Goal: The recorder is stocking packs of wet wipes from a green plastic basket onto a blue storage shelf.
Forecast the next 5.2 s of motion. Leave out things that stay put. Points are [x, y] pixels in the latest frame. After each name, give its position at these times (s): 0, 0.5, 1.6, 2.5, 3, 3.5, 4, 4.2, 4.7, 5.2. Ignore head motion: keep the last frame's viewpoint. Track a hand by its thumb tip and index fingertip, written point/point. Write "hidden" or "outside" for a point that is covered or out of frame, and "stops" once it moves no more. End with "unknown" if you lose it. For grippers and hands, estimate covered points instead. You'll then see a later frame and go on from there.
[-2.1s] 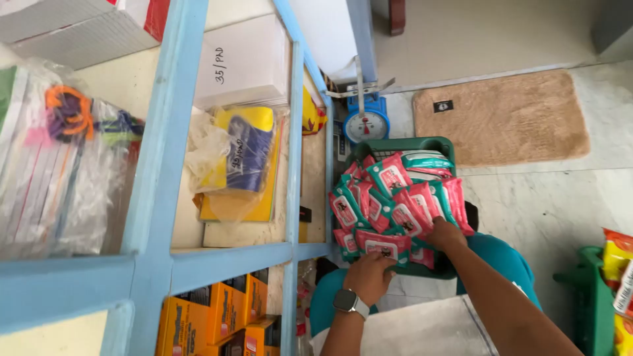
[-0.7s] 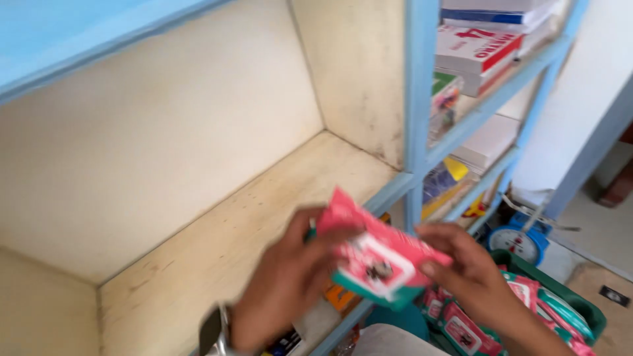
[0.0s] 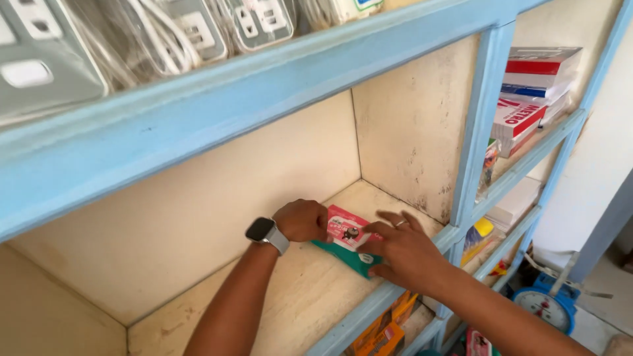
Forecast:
pink and teal wet wipes pack: [348, 238] [361, 209] [363, 199] [364, 198] [366, 198] [370, 197] [374, 203] stops
left hand: [328, 233]/[322, 224] [339, 241]/[340, 227] [353, 227]/[353, 216] [364, 240]/[361, 218] [367, 231]/[373, 212] [369, 231]/[379, 212] outside/[599, 354] outside outside outside
right hand: [375, 276]/[359, 250] [369, 259]/[358, 229] [376, 234]/[376, 216] [378, 231]/[384, 209] [377, 234]/[374, 223] [417, 242]/[416, 237] outside/[561, 355] outside outside outside

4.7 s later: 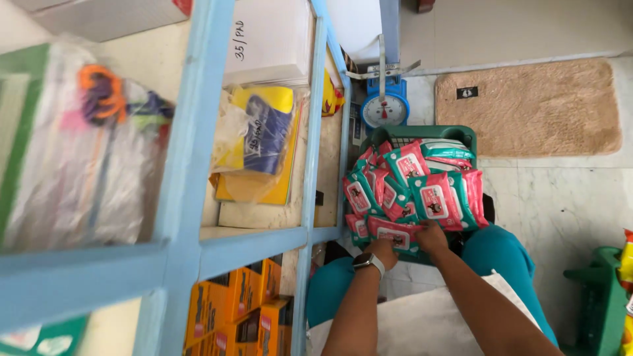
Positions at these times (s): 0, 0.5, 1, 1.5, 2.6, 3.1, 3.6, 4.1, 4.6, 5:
pink and teal wet wipes pack: [394, 235] [395, 238] [393, 227] [406, 256] outside outside outside outside outside outside
left hand: [398, 253]/[395, 247] [381, 231]/[377, 217] [382, 224]/[372, 212] [385, 265]/[378, 240] outside outside outside outside outside outside
right hand: [415, 230]/[420, 222] [416, 244]/[427, 238] [418, 226]/[419, 225] [451, 235]/[448, 235] outside outside outside outside outside [314, 335]/[287, 337]

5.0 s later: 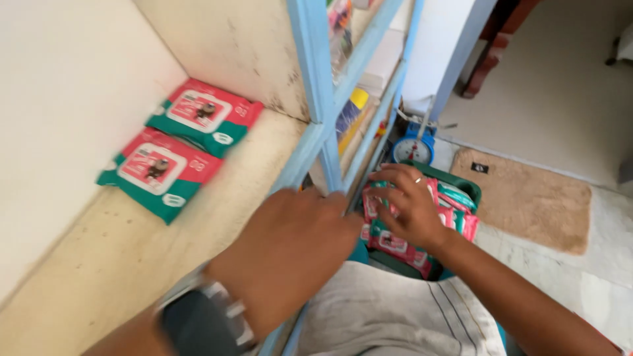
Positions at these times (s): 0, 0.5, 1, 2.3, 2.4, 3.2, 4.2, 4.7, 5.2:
pink and teal wet wipes pack: [398, 244] [398, 244] [398, 230] [433, 236] [438, 237] [277, 279] [115, 243] [116, 221] [113, 218]
left hand: [332, 239]/[334, 233] [417, 228]/[417, 217] [391, 267]/[394, 250] [421, 233]/[414, 214] [417, 225]/[412, 212] outside/[236, 296] [139, 278]/[110, 224] [137, 247]/[101, 196] [138, 235]/[93, 191]
right hand: [379, 205]/[369, 193] [412, 247]/[411, 241] [412, 252]/[412, 251] [453, 244]/[457, 240] [467, 245]/[470, 231] [377, 260]/[363, 241] [197, 254]/[153, 246] [200, 251]/[171, 236] [202, 253]/[174, 237]

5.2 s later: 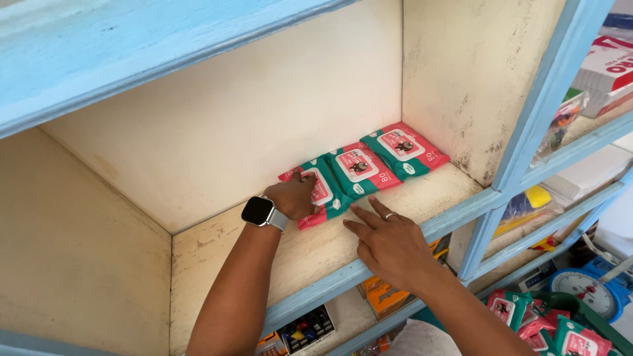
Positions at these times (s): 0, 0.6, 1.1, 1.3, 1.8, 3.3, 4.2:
left hand: [320, 210]/[312, 171] [329, 216]/[323, 177] [336, 210]/[326, 175] [337, 210]/[326, 175] [338, 210]/[325, 173] outside/[531, 351] [519, 339]/[501, 326]
right hand: [363, 243]/[350, 222] [376, 217]/[360, 190] [377, 216]/[367, 197] [376, 214]/[367, 196] [379, 216]/[368, 195] outside outside

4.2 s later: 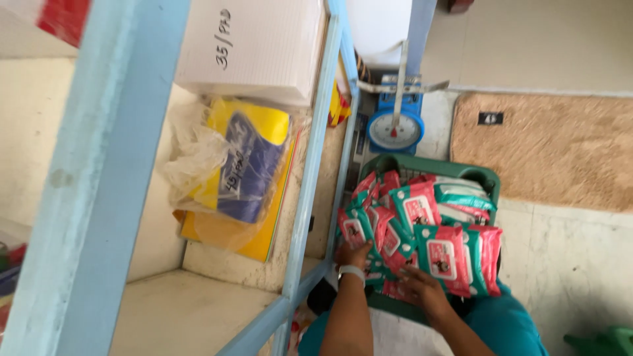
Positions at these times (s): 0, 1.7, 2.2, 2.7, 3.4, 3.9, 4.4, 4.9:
pink and teal wet wipes pack: [355, 228] outside hidden hidden outside outside outside outside
left hand: [373, 240]/[357, 234] outside unknown
right hand: [406, 278]/[402, 266] outside unknown

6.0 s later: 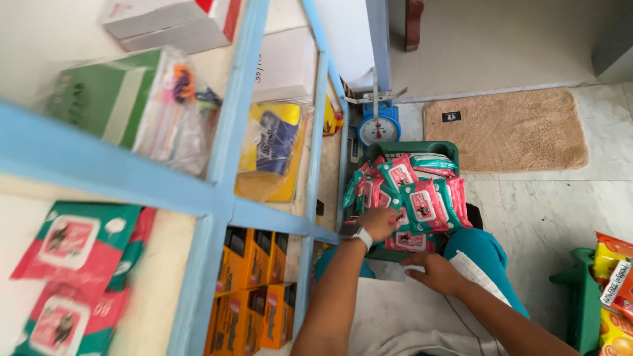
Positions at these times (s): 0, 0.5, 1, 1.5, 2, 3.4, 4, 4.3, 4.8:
pink and teal wet wipes pack: [409, 240] [409, 239] [411, 248] [409, 232] [396, 231] [9, 352] [4, 352] [36, 327] [29, 334]
left hand: [399, 227]/[399, 216] [394, 241]/[394, 233] [393, 228]/[393, 226] [417, 249]/[418, 245] [414, 289]/[417, 284] outside [74, 300]/[31, 279] [75, 299]/[34, 278] [73, 306]/[23, 283]
right hand: [408, 276]/[402, 268] [397, 262]/[396, 256] [403, 243]/[405, 238] [425, 226]/[424, 228] [423, 242]/[423, 225] [53, 349]/[46, 345] [62, 336]/[55, 333] [61, 332]/[57, 332] outside/[72, 341]

